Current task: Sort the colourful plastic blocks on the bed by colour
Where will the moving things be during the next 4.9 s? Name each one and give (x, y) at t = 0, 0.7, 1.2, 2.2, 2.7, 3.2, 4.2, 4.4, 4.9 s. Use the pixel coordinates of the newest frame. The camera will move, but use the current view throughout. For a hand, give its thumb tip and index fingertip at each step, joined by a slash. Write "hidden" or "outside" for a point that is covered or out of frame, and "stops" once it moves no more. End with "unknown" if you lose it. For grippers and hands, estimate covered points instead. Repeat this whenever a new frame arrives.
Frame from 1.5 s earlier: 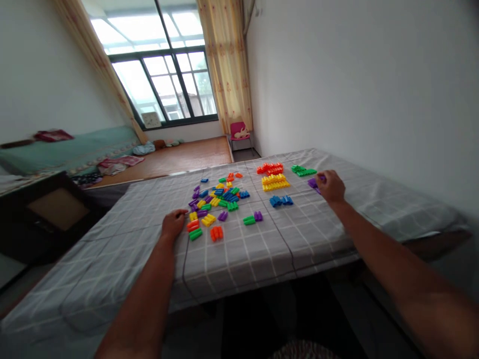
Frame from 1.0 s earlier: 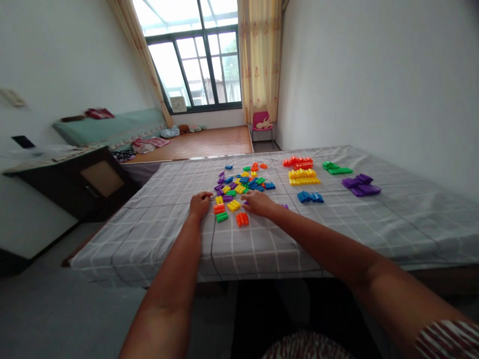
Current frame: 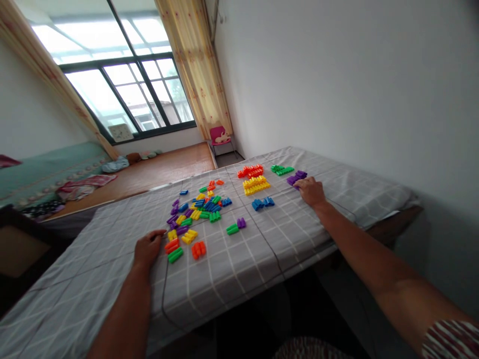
purple plastic block: (241, 222) (241, 222) (244, 223) (294, 191) hidden hidden hidden hidden hidden
purple plastic block: hidden hidden hidden (176, 211) (176, 211) (177, 214) (277, 189) (285, 196) (286, 195)
right hand: (299, 187)/(293, 185) (296, 186)/(295, 181) (245, 230)/(239, 225) (296, 191)/(291, 190) (242, 203)/(234, 202) (180, 215)/(171, 212) (277, 189)/(278, 186) (290, 194)/(289, 189) (286, 197)/(283, 191)

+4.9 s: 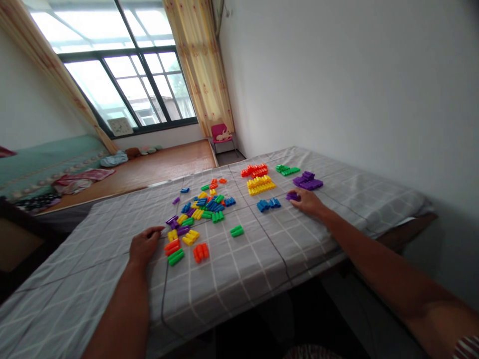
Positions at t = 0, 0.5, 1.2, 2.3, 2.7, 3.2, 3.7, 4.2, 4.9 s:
purple plastic block: (293, 196) (300, 189) hidden hidden hidden hidden hidden hidden hidden
purple plastic block: (172, 220) (172, 220) (172, 220) (195, 201) (289, 190) (294, 193) stops
right hand: (292, 198)/(290, 192) (296, 179)/(302, 176) (260, 188)/(258, 183) (197, 203)/(192, 199) (291, 193)/(287, 190) (295, 198)/(291, 191) (301, 196)/(293, 189) (205, 224)/(199, 222) (181, 223)/(182, 216)

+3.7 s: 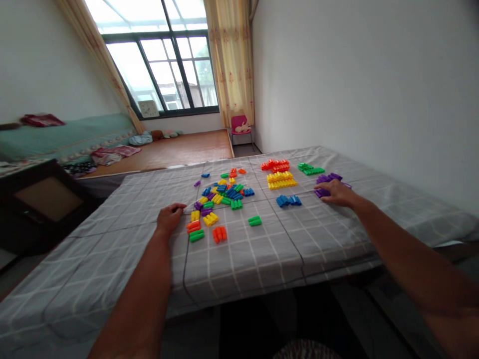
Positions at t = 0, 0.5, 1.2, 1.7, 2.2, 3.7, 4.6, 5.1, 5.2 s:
purple plastic block: (198, 205) (198, 205) (199, 198) (323, 182) (328, 190) hidden hidden hidden hidden
purple plastic block: (206, 211) (206, 211) (206, 211) (206, 211) (206, 211) (256, 194) (321, 191) (317, 194) (316, 194)
right hand: (323, 198)/(316, 189) (225, 209)/(219, 206) (203, 204)/(204, 197) (321, 185)/(322, 183) (325, 193)/(324, 189) (260, 200)/(253, 194) (327, 194)/(313, 185) (316, 195)/(311, 194) (315, 196)/(311, 193)

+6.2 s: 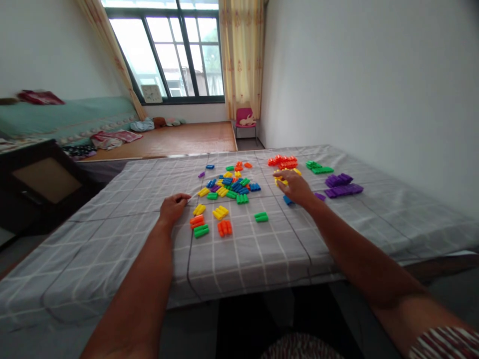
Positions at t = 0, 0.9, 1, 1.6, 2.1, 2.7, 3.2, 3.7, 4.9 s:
purple plastic block: (320, 196) (366, 177) (366, 182) (354, 184) hidden hidden hidden hidden hidden
blue plastic block: hidden hidden hidden hidden (229, 184) (259, 183) (281, 202) (283, 199) (284, 196)
left hand: (185, 201)/(189, 198) (183, 198)/(185, 197) (183, 198)/(185, 198) (184, 201)/(186, 199) (229, 186)/(232, 182) (256, 186)/(258, 181) (277, 210)/(275, 203) (285, 206)/(284, 194) unknown
right hand: (278, 183)/(273, 176) (359, 182)/(364, 172) (358, 184)/(365, 174) (368, 180)/(367, 169) (304, 176)/(296, 171) (309, 181)/(301, 178) (303, 189)/(298, 188) (304, 201)/(295, 193) (307, 182)/(303, 179)

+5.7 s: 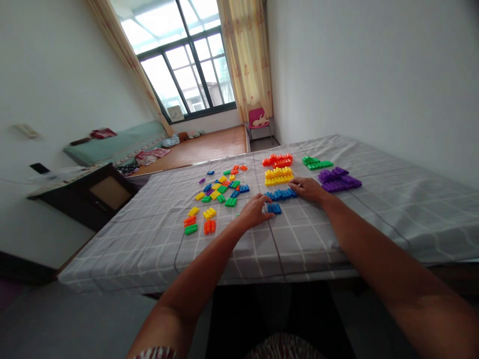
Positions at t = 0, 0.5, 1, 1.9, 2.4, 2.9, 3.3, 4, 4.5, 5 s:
blue plastic block: (274, 208) (273, 205) (273, 205) (290, 205) stops
blue plastic block: (244, 188) (246, 189) (248, 190) (264, 198) (276, 204) stops
yellow plastic block: hidden hidden hidden hidden hidden hidden (224, 181) (226, 183) (227, 177) (267, 181)
left hand: (273, 215)/(273, 204) (257, 194)/(256, 191) (245, 194)/(248, 188) (289, 213)/(291, 204) (275, 212)/(274, 198) (219, 189)/(218, 184) (215, 182)/(215, 186) (224, 189)/(223, 187) (229, 184)/(229, 175) (266, 186)/(271, 179)

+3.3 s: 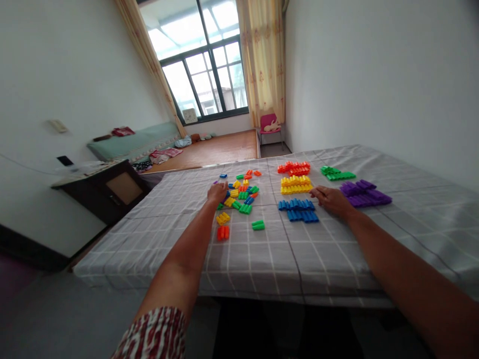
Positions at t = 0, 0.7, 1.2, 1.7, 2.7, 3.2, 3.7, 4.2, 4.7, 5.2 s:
yellow plastic block: (237, 184) (239, 187) (242, 181) (284, 188) (286, 190) (286, 190) (286, 190) hidden hidden hidden
yellow plastic block: hidden hidden hidden (229, 201) (229, 201) (229, 201) (233, 192) (288, 183) (296, 186) (283, 189)
left hand: (228, 185)/(228, 189) (237, 193)/(236, 191) (244, 189)/(244, 179) (282, 193)/(288, 187) (239, 190)/(242, 186) (227, 197)/(235, 194) (233, 196)/(234, 192) (290, 184)/(292, 178) (297, 190)/(298, 184) (267, 182)/(267, 180)

